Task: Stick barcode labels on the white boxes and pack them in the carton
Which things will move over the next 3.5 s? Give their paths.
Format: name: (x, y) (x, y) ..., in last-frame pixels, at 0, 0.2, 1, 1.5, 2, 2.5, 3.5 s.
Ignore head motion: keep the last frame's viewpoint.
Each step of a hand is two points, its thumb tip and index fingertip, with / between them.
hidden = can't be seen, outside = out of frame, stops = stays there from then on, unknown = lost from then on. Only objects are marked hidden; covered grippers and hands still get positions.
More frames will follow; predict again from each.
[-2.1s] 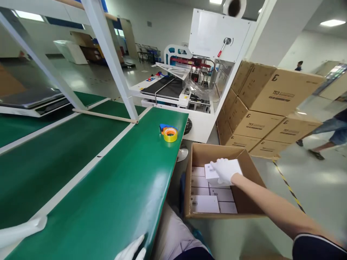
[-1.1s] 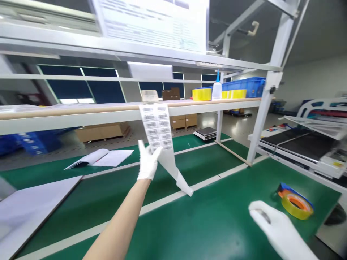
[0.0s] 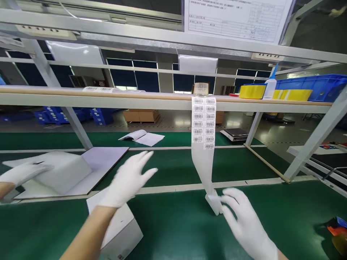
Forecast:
white product box: (117, 230) (117, 227) outside outside outside outside outside
barcode label: (214, 198) (237, 221) (255, 255) outside stops
left hand: (156, 169)/(152, 154) (116, 186)/(111, 183) outside/(208, 242) outside/(208, 249) outside/(209, 250) outside/(211, 249) (206, 251)/(211, 254)
right hand: (226, 204)/(218, 198) (247, 227)/(244, 226) (264, 249)/outside outside outside outside outside

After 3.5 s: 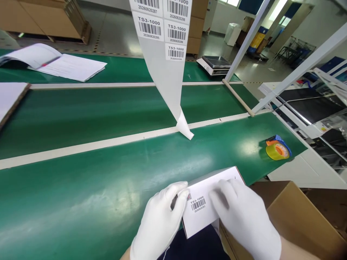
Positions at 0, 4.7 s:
long strip of barcode labels: (165, 51) (173, 53)
left hand: (183, 192)/(188, 189) (177, 48)/(171, 21)
right hand: (214, 198)/(216, 200) (224, 138)/(217, 139)

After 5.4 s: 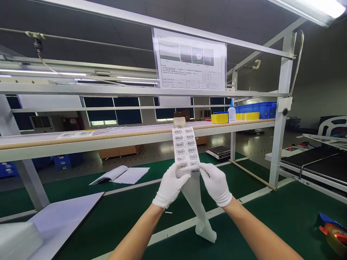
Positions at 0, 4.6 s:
barcode label: (196, 170) outside
long strip of barcode labels: (190, 172) (184, 162)
left hand: (190, 174)/(187, 164) outside
right hand: (202, 169)/(198, 166) outside

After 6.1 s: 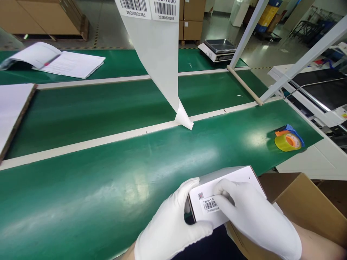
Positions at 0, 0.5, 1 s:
left hand: (205, 228)/(203, 182) (207, 227)/(201, 181) (196, 189)/(198, 182)
right hand: (223, 197)/(229, 209) (225, 198)/(228, 210) (218, 197)/(224, 202)

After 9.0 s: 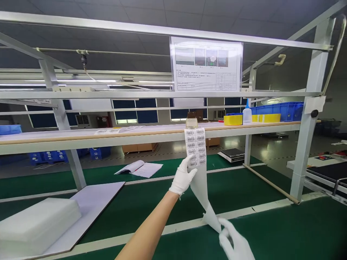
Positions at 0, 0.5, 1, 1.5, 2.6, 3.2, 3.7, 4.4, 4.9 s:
barcode label: hidden (195, 162) (202, 187) hidden outside outside outside outside outside
left hand: (195, 168)/(193, 154) (197, 165)/(198, 158) (192, 185)/(186, 162) outside/(104, 252) outside outside outside outside outside

